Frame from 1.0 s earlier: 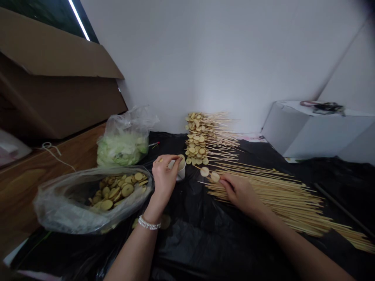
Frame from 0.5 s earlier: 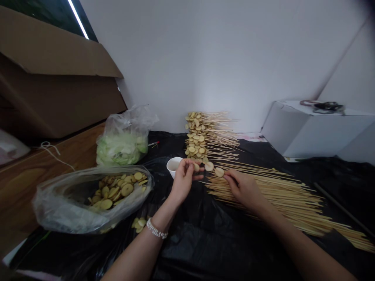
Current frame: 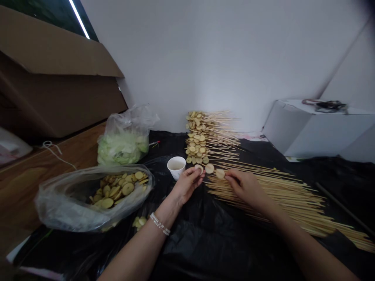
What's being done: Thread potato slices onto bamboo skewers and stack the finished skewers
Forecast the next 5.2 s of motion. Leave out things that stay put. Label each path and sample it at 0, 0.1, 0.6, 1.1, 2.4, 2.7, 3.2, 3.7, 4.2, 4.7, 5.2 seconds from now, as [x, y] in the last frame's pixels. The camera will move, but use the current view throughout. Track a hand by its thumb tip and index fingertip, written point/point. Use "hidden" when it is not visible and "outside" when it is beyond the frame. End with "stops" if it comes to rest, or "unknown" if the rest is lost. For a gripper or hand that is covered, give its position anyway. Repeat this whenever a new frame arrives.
bamboo skewer with two potato slices: [220, 173] [220, 175] [221, 177] [221, 178] [219, 180] [219, 181] [219, 180] [219, 181] [218, 182] [221, 179] [222, 179]
round potato slice: [199, 169] [198, 169] [196, 169] [195, 169] [195, 171] [196, 172] [196, 170] [198, 172] [203, 176] [196, 170] [196, 170]
right hand: [227, 177]/[225, 182] [228, 178]/[226, 183] [229, 180]/[227, 185] [229, 180]/[227, 185] [226, 182]/[227, 189] [226, 182]/[227, 189] [226, 182]/[227, 188] [226, 182]/[227, 189] [225, 183]/[226, 191] [229, 180]/[229, 187] [228, 181]/[228, 187]

